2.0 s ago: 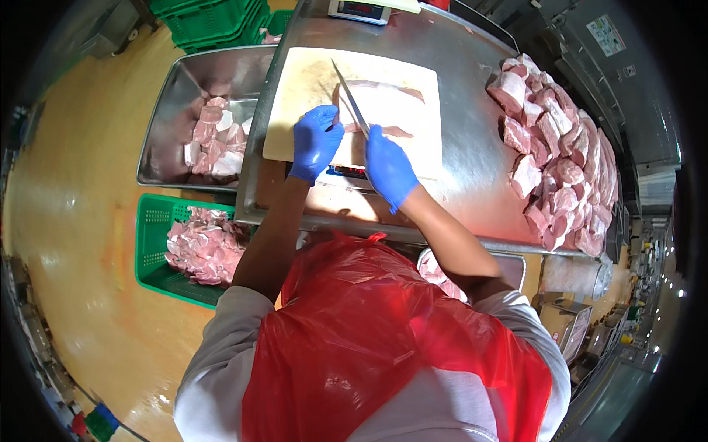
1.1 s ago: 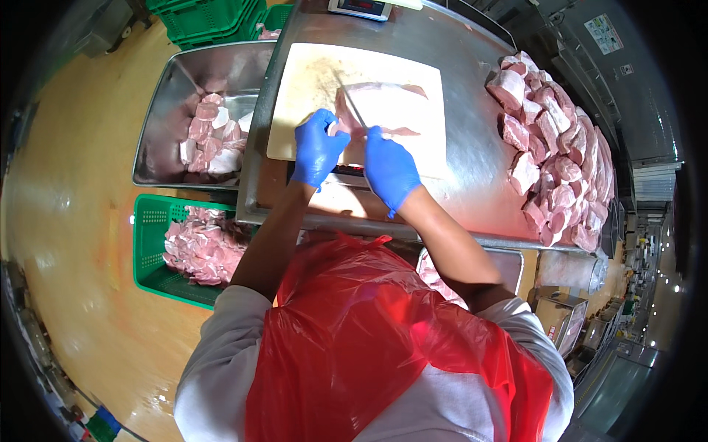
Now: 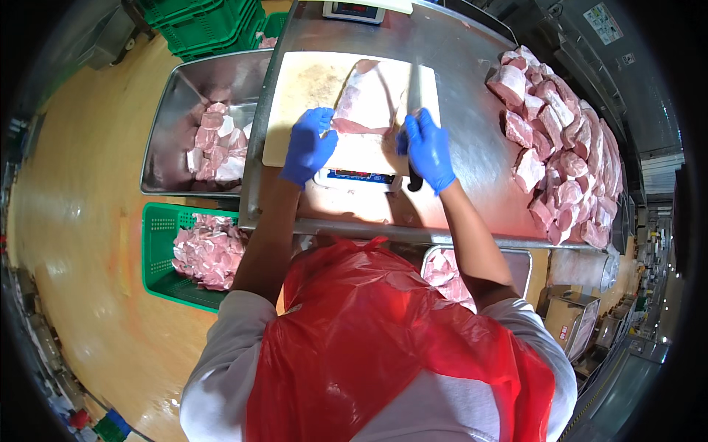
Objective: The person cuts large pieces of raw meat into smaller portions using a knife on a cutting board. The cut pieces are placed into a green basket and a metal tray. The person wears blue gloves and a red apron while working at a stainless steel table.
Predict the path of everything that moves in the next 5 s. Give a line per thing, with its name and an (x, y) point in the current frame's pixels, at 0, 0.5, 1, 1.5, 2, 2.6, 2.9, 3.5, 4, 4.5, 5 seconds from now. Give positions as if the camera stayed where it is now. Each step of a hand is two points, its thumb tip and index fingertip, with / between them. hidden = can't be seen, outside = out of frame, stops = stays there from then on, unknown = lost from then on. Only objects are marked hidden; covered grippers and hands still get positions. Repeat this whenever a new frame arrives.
black-handled knife: (415, 116) (387, 154) (388, 135) (415, 160) (378, 129) (423, 146) (361, 125) (418, 141) (448, 146) (431, 148) (383, 131)
thin pink meat slice: hidden hidden hidden (333, 134) (337, 132) (339, 131) (346, 131) (353, 134) (320, 165) (289, 196) hidden
left hand: (330, 131)/(332, 107) (318, 131)/(316, 130) (342, 123)/(337, 122) (303, 150)/(295, 148) (331, 141)/(328, 132) (329, 142)/(325, 139) (342, 140)/(335, 141) (352, 139)/(345, 129) (382, 148)/(382, 143) (295, 194)/(288, 191) (219, 221)/(217, 211)
right hand: (404, 119)/(405, 124) (400, 174)/(400, 161) (401, 158)/(404, 149) (433, 176)/(428, 164) (389, 141)/(389, 130) (440, 159)/(439, 153) (375, 141)/(377, 131) (429, 159)/(434, 155) (448, 164)/(451, 162) (446, 158)/(445, 153) (392, 142)/(394, 136)

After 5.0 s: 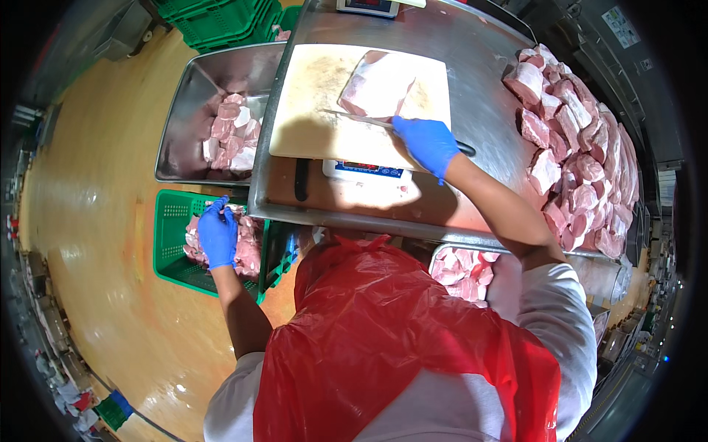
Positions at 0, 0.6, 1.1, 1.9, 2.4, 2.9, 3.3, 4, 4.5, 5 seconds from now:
black-handled knife: (389, 124) (389, 122) (449, 99) (434, 165) (376, 132) (462, 158) (359, 114) (371, 131) (410, 188) (411, 197)
pork loin piece with white fat cap: (377, 85) (372, 89) (369, 100) (370, 100) (373, 99) (373, 98) (373, 98) (377, 103) stops
small meat trimming: hidden hidden hidden (373, 142) (363, 137) (241, 197) hidden hidden hidden hidden
thin pink meat slice: hidden hidden hidden hidden hidden hidden hidden (352, 136) (330, 133) (273, 154)
left hand: (227, 209)/(225, 199) (394, 58)/(395, 46) (335, 108)/(321, 94) (329, 133)/(321, 127) (370, 156)/(368, 147) (250, 207)/(242, 202) (271, 147)/(269, 136) (353, 139)/(344, 128) (311, 140)/(303, 134) (253, 169)/(247, 162)
right hand: (399, 135)/(401, 128) (390, 120)/(381, 124) (439, 100)/(431, 107) (452, 179)/(454, 171) (392, 145)/(391, 135) (469, 177)/(465, 166) (367, 140)/(373, 132) (379, 156)/(386, 148) (422, 214)/(426, 196) (420, 213)/(425, 205)

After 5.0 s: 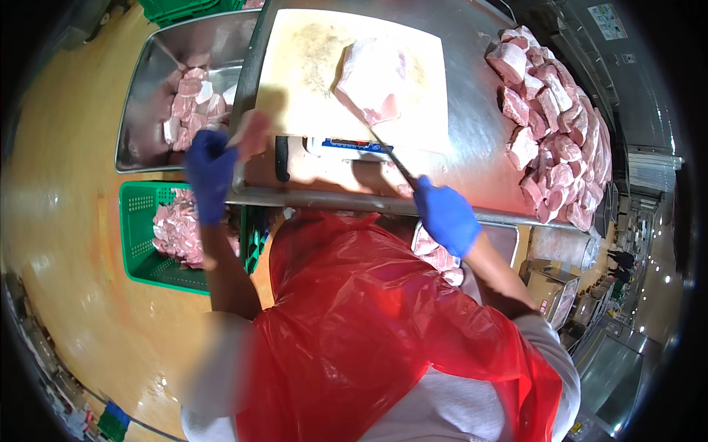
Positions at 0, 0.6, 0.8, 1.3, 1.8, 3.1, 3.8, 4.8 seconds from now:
black-handled knife: (407, 176) (473, 113) (448, 120) (349, 89) (413, 161) (445, 105) (512, 121) (490, 238)
pork loin piece with white fat cap: (373, 81) (373, 81) (374, 74) (364, 70) (364, 70) (364, 70) (195, 89) hidden
left hand: (231, 152)/(223, 143) (327, 90)/(314, 60) (374, 98)/(380, 78) (310, 133)/(311, 117) (322, 115)/(312, 105) (138, 213)/(131, 206) (215, 110)/(214, 97) (504, 111)/(508, 95)
right hand: (418, 192)/(422, 184) (463, 131)/(462, 130) (445, 140)/(446, 138) (357, 114)/(363, 106) (421, 181)/(428, 173) (443, 99)/(429, 99) (516, 117)/(504, 106) (489, 238)/(482, 236)

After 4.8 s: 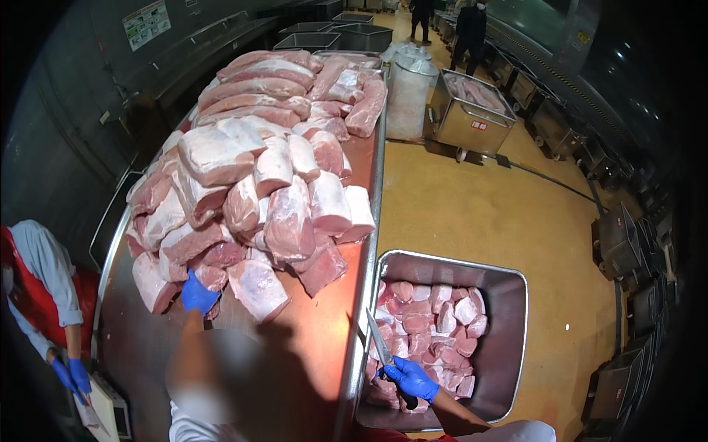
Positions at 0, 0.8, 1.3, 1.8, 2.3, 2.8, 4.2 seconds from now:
black-handled knife: (386, 357) outside outside outside outside outside outside
pork piece with dark red face: (208, 284) outside outside outside outside outside outside
left hand: (220, 288)/(201, 274) outside unknown
right hand: (384, 369)/(381, 370) outside outside outside outside outside outside

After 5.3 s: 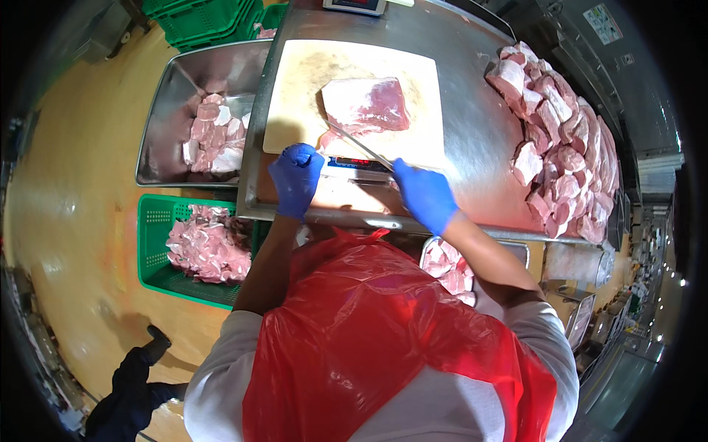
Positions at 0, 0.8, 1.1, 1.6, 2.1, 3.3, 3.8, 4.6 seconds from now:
black-handled knife: (384, 162) (445, 157) (457, 160) (407, 139) (425, 146) (465, 154) (436, 153) (430, 163)
left hand: (314, 155)/(313, 157) (312, 145)/(316, 106) (358, 120)/(395, 103) (347, 129)/(337, 118) (333, 137)/(329, 139) (261, 153)/(251, 135) (365, 119)/(380, 71) (315, 158)/(313, 149)
right hand: (399, 180)/(398, 170) (439, 174)/(439, 173) (453, 175)/(452, 178) (413, 157)/(419, 157) (437, 155)/(437, 150) (460, 163)/(457, 165) (439, 168)/(442, 169) (437, 170)/(437, 162)

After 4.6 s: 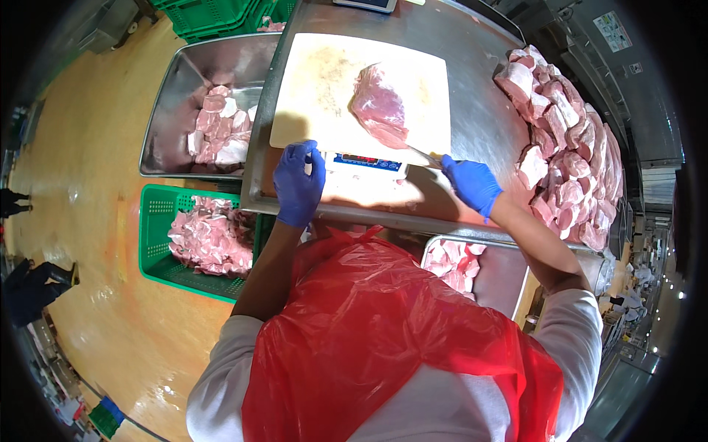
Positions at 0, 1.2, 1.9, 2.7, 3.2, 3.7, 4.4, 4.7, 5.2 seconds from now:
black-handled knife: (436, 161) (386, 133) (466, 135) (429, 146) (422, 153) (401, 70) (512, 254) (499, 263) (489, 305)
pork piece with dark red face: (379, 104) (379, 104) (379, 104) (367, 102) (369, 100) (353, 76) hidden hidden hidden
thin pink meat slice: (387, 136) (345, 125) hidden hidden hidden hidden hidden hidden hidden
small meat trimming: hidden hidden (384, 138) (370, 145) (322, 147) (198, 221) hidden hidden hidden
left hand: (320, 152)/(318, 143) (329, 132)/(327, 132) (211, 185)/(202, 175) (368, 154)/(368, 142) (315, 155)/(310, 148) (196, 230)/(190, 214) (460, 179)/(476, 166) (502, 191)/(512, 173) (520, 174)/(526, 143)
right hand: (443, 169)/(443, 161) (408, 152)/(404, 142) (461, 152)/(464, 152) (442, 156)/(443, 151) (437, 166)/(434, 156) (415, 63)/(407, 64) (510, 248)/(505, 244) (495, 266)/(488, 265) (486, 303)/(481, 301)

